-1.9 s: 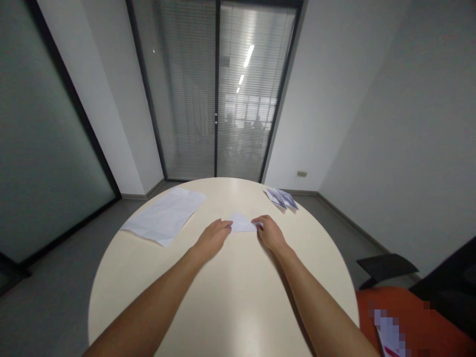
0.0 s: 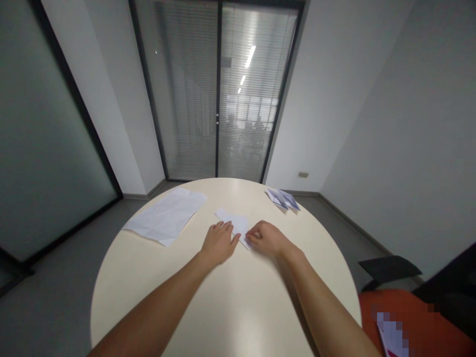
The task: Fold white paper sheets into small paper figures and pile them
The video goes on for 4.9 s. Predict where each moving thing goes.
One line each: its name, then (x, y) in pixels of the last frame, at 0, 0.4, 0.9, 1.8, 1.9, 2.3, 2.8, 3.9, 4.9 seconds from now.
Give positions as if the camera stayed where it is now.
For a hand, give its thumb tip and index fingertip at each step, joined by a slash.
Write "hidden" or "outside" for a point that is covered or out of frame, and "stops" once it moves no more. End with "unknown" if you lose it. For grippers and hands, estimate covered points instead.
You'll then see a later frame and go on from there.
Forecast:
left hand: (239, 234)/(235, 228) (241, 240)/(236, 227) (240, 241)/(236, 231) (238, 236)/(242, 235) (237, 235)/(242, 234) (232, 233)/(234, 232) (226, 226)/(223, 224) (231, 236)/(240, 234) (225, 232)/(218, 228)
right hand: (249, 238)/(248, 240) (257, 234)/(248, 229) (255, 235)/(246, 230) (252, 237)/(245, 228) (252, 234)/(247, 229) (254, 226)/(252, 228) (256, 224)/(253, 224) (245, 233)/(241, 229) (252, 233)/(251, 233)

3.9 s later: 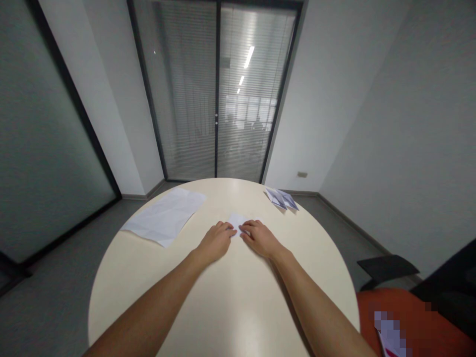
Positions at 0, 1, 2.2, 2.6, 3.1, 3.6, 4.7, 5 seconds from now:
left hand: (229, 236)/(238, 234) (224, 232)/(216, 228) (221, 235)/(219, 238) (236, 243)/(225, 244) (237, 240)/(224, 229) (237, 239)/(226, 231) stops
right hand: (243, 233)/(239, 229) (251, 232)/(249, 233) (257, 230)/(259, 223) (257, 230)/(257, 228) (254, 230)/(256, 232) (238, 236)/(248, 222) (243, 234)/(252, 220) (247, 235)/(249, 221)

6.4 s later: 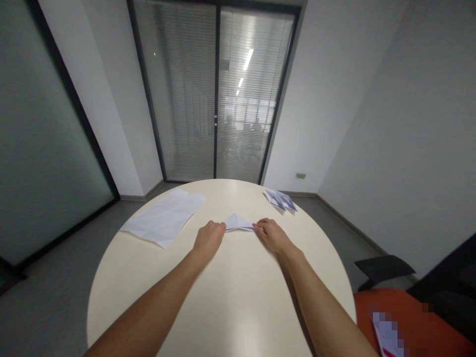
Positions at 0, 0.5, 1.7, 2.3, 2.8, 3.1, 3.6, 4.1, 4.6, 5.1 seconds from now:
folded white paper: (238, 223) (239, 221) (240, 222) (236, 221) (236, 222) (237, 225) (236, 229) (238, 233) stops
left hand: (224, 229)/(223, 232) (218, 228)/(224, 226) (228, 228)/(228, 221) (231, 233)/(230, 228) (226, 230)/(226, 230) (232, 234)/(231, 223) (236, 241)/(236, 229) (237, 243)/(238, 231) (235, 240)/(236, 229) (239, 242)/(242, 233)
right hand: (255, 226)/(253, 229) (257, 220)/(255, 224) (255, 219)/(249, 216) (241, 232)/(234, 227) (236, 238)/(229, 233) (238, 241)/(230, 237) (240, 238)/(237, 224) (241, 233)/(241, 223) (239, 235)/(239, 222) (243, 236)/(239, 222)

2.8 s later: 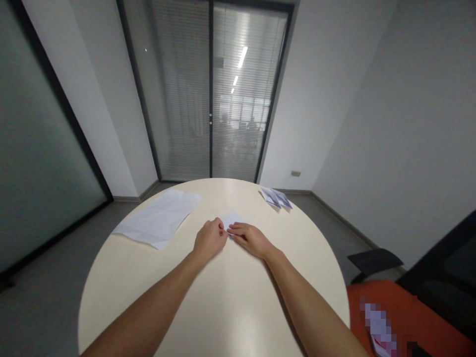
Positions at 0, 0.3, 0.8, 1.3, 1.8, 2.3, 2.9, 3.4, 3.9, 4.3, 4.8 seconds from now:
folded white paper: (232, 221) (232, 224) (232, 228) (234, 232) (234, 232) (236, 234) (237, 235) (233, 230) (230, 231) stops
left hand: (222, 229)/(222, 229) (228, 233)/(226, 222) (232, 240)/(232, 228) (233, 242)/(234, 230) (231, 239)/(232, 228) (235, 241)/(237, 232) (234, 238)/(236, 229) (229, 234)/(231, 225) (227, 233)/(230, 225) (227, 232)/(228, 224) (223, 228)/(225, 228)
right hand: (232, 237)/(224, 232) (234, 240)/(226, 236) (236, 237)/(233, 222) (237, 231)/(237, 221) (235, 233)/(235, 220) (239, 234)/(235, 221) (241, 229)/(234, 221) (239, 235)/(238, 222) (224, 250)/(229, 227) (231, 239)/(231, 225) (229, 239)/(232, 225)

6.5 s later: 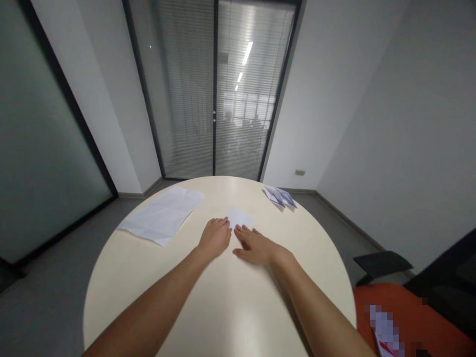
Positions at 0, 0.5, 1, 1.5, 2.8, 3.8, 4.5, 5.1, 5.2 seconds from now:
left hand: (231, 229)/(233, 225) (236, 232)/(233, 226) (234, 232)/(233, 226) (234, 232)/(233, 227) (234, 236)/(232, 227) (234, 238)/(235, 235) (232, 237)/(234, 235) (230, 236)/(229, 229) (230, 236)/(229, 229)
right hand: (234, 252)/(234, 229) (242, 244)/(237, 239) (245, 247)/(242, 234) (240, 253)/(236, 240) (239, 243)/(238, 227) (245, 238)/(239, 227) (242, 240)/(240, 226) (239, 245)/(238, 232) (239, 246)/(238, 233)

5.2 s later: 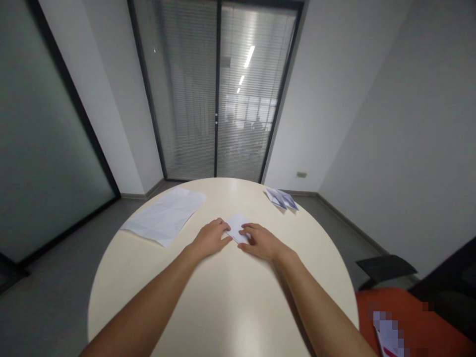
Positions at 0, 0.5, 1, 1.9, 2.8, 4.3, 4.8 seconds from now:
left hand: (231, 237)/(230, 231) (226, 232)/(228, 233) (227, 231)/(229, 233) (228, 230)/(230, 231) (227, 230)/(230, 225) (238, 241)/(241, 232) (238, 240)/(240, 231)
right hand: (240, 247)/(239, 234) (242, 241)/(239, 237) (242, 233)/(239, 237) (246, 228)/(244, 225) (250, 228)/(243, 222) unknown

